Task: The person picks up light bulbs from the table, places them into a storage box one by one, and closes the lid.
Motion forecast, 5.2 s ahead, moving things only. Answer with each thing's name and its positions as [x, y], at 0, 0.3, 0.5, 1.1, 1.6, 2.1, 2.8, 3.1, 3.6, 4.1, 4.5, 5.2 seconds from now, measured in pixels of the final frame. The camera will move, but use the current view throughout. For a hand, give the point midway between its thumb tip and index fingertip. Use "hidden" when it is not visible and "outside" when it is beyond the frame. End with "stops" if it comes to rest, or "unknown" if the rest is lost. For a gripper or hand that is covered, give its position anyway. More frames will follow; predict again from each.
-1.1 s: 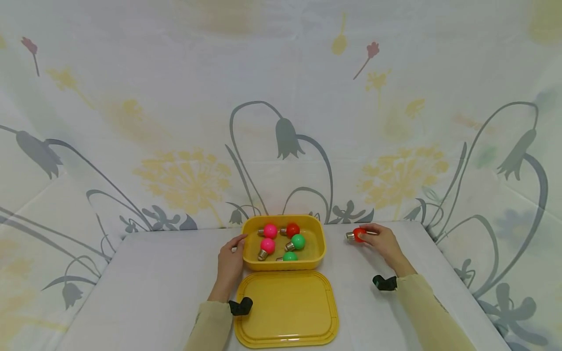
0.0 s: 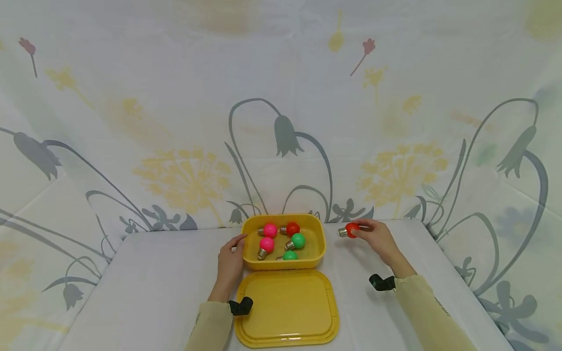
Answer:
red light bulb: [350, 230] [345, 231] [342, 230] [333, 228] [325, 227] [318, 226] [307, 222] [302, 223] [296, 224] [292, 226] [289, 228] [284, 231]
right hand: [354, 225] [350, 225] [346, 224] [336, 223] [328, 223] [321, 222] [310, 218] [304, 218] [298, 219] [294, 221] [290, 222] [286, 225]

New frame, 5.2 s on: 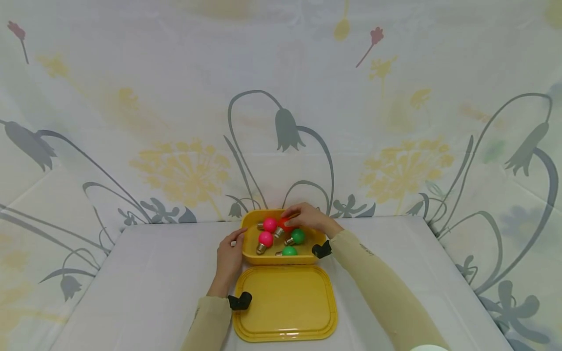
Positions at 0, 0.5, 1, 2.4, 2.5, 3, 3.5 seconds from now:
red light bulb: [284, 226] [281, 231] [281, 234] stops

